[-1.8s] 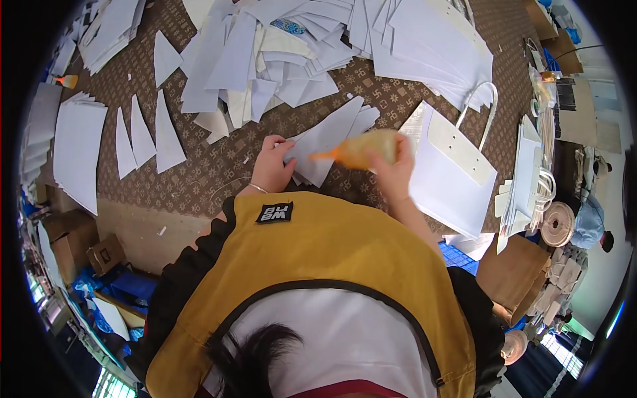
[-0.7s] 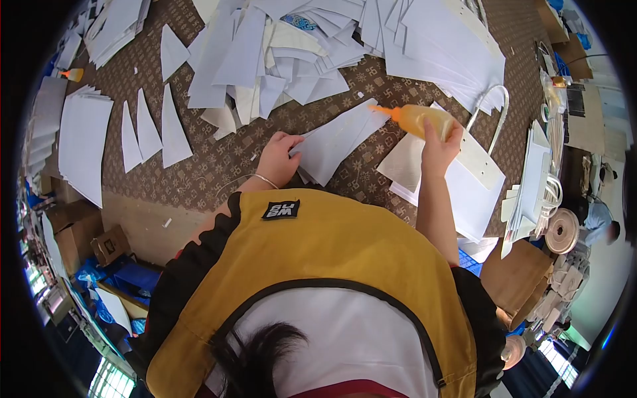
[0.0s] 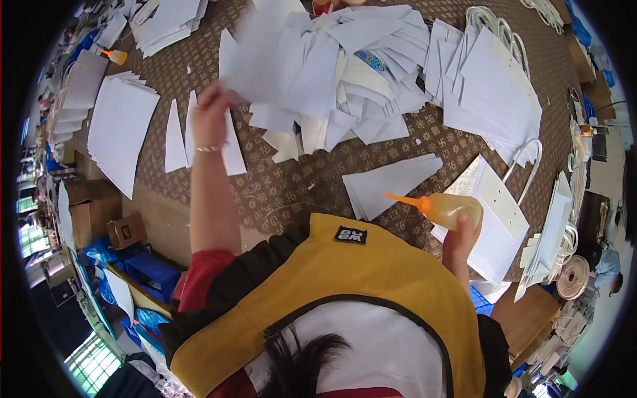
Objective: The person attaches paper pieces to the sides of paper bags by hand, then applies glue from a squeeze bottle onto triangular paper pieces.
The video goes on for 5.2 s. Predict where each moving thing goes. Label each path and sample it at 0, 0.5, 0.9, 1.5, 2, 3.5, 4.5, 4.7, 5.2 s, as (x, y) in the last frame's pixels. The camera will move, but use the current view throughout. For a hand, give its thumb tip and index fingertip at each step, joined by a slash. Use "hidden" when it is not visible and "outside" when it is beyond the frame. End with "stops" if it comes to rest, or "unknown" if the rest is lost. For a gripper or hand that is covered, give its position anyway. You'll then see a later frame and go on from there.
glue squeeze bottle with orange nozzle: (448, 210) (457, 201) (482, 193) (450, 202) (444, 204) (478, 194) (414, 210) (462, 198) (476, 199)
triangular white paper piece: (255, 55) (207, 57) stops
triangular white paper piece: (386, 185) (386, 185) (386, 185) (393, 187) (394, 190) (295, 202) (321, 216) stops
left hand: (226, 95)/(222, 81) (266, 109)/(264, 107) (360, 196)/(356, 176) (360, 192)/(359, 172) (358, 190)/(360, 174) (306, 187)/(303, 177) (359, 188)/(362, 174) stops
right hand: (463, 214)/(470, 199) (469, 205)/(479, 199) (493, 194)/(500, 194) (455, 202)/(470, 197) (448, 204)/(465, 198) (487, 195)/(496, 195) (424, 211)/(443, 201) (468, 200)/(482, 198) (484, 203)/(493, 202)

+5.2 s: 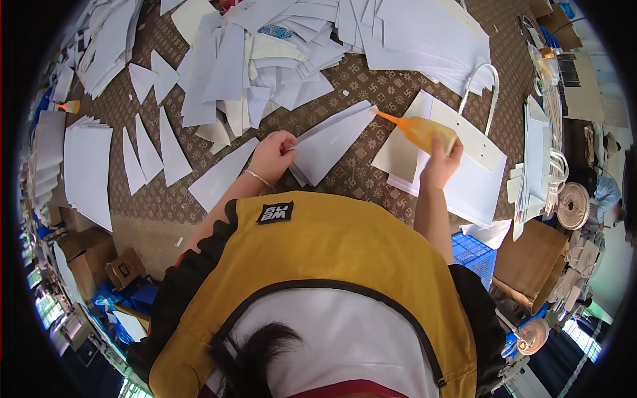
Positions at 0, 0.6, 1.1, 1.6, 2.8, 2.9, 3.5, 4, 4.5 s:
glue squeeze bottle with orange nozzle: (426, 134) (426, 131) (384, 137) (354, 154) (412, 151) (408, 148) (421, 122) (357, 150) (378, 136)
triangular white paper piece: (329, 144) (231, 72) stops
triangular white paper piece: hidden (322, 145) (323, 144) (324, 139) (298, 80) (259, 30) (258, 22) stops
left hand: (293, 154)/(292, 143) (274, 137)/(267, 124) (293, 156)/(286, 143) (292, 153)/(284, 143) (272, 104)/(264, 103) (252, 63)/(246, 64) (291, 160)/(282, 146) (287, 160)/(280, 147) (287, 157)/(280, 145)
right hand: (435, 135)/(448, 133) (440, 131)/(449, 130) (389, 134)/(404, 124) (357, 155)/(375, 136) (426, 150)/(435, 143) (423, 149)/(432, 141) (432, 118)/(443, 117) (362, 148)/(380, 131) (383, 135)/(400, 124)

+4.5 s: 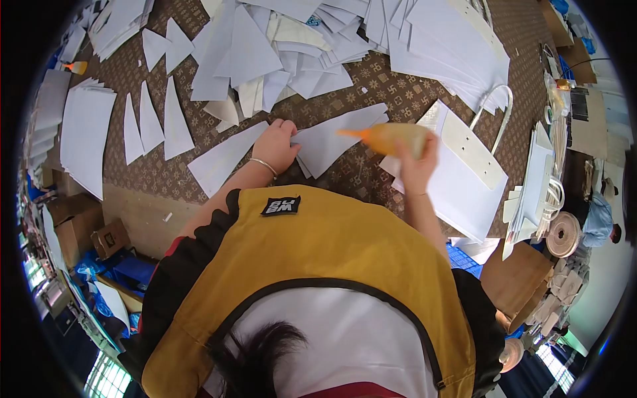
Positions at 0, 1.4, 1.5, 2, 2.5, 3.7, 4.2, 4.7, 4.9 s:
glue squeeze bottle with orange nozzle: (393, 139) (435, 141) (437, 137) (436, 129) (361, 152) (409, 150) (414, 153) (433, 154) (435, 152)
triangular white paper piece: (331, 139) outside outside outside outside outside hidden hidden hidden
triangular white paper piece: hidden (328, 142) (328, 142) (330, 137) (331, 134) (336, 136) (289, 41) stops
left hand: (296, 146)/(291, 132) (268, 127)/(264, 118) (292, 144)/(289, 131) (296, 149)/(287, 138) (294, 147)/(286, 138) (298, 141)/(292, 135) (274, 70)/(263, 69) (346, 18)/(343, 14) (347, 0)/(345, 1)
right hand: (399, 139)/(416, 130) (448, 142)/(458, 140) (448, 136)/(459, 136) (446, 128)/(457, 129) (371, 149)/(389, 137) (416, 151)/(427, 141) (426, 154)/(436, 147) (448, 156)/(448, 151) (449, 155)/(448, 149)

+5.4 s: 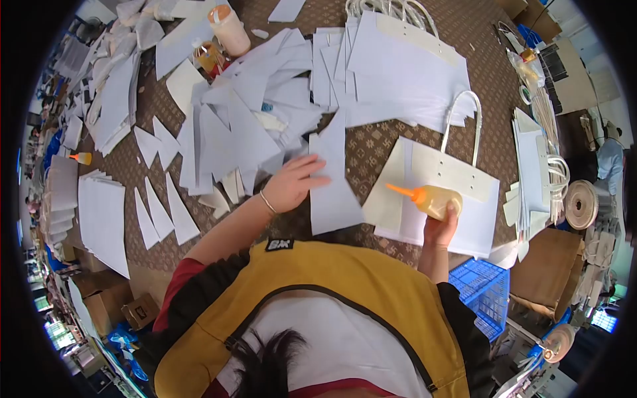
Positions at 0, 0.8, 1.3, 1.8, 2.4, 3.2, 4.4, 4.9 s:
glue squeeze bottle with orange nozzle: (435, 201) (419, 241) (420, 235) (416, 192) (380, 189) (340, 213) (408, 178) (393, 186)
small stack of triangular white papers: (332, 184) (326, 198) (330, 188) (327, 196) (315, 194) (318, 192) (310, 190) (310, 190)
triangular white paper piece: hidden hidden hidden (330, 206) (315, 204) (319, 187) (319, 201) (318, 202)
left hand: (304, 184)/(323, 179) (330, 201)/(328, 173) (335, 163)/(328, 141) (314, 207)/(306, 186) (293, 211)/(287, 196) stops
right hand: (450, 203)/(448, 192) (435, 244)/(431, 230) (435, 238)/(434, 226) (426, 192)/(437, 186) (383, 187)/(401, 177) (340, 213)/(354, 195) (411, 177)/(432, 173) (396, 185)/(416, 177)

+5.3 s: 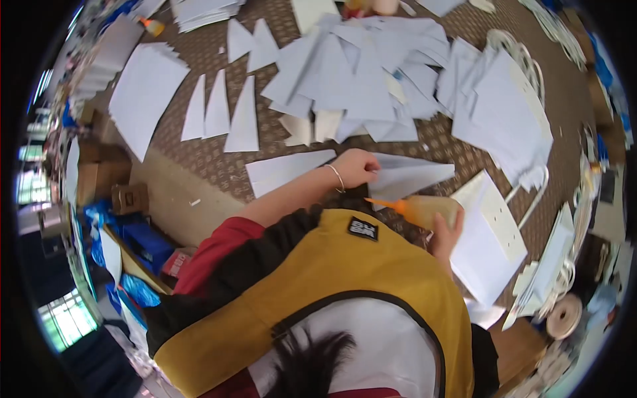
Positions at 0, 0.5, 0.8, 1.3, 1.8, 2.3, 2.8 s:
glue squeeze bottle with orange nozzle: (428, 212) (444, 211) (446, 211) (484, 217) (459, 206) (458, 206) (476, 206)
small stack of triangular white papers: (403, 165) (403, 165) (403, 165) (403, 165) (399, 178) stops
triangular white paper piece: (406, 180) (176, 122) (188, 156) (196, 153) stops
left hand: (371, 177)/(372, 166) (179, 144)/(175, 144) (193, 173)/(190, 174) (338, 167)/(340, 157) (372, 174)/(369, 163) stops
right hand: (436, 215)/(447, 202) (458, 214)/(463, 201) (456, 212)/(463, 201) (494, 221)/(501, 221) (463, 205)/(478, 206) (461, 207)/(477, 205) (478, 207)/(492, 209)

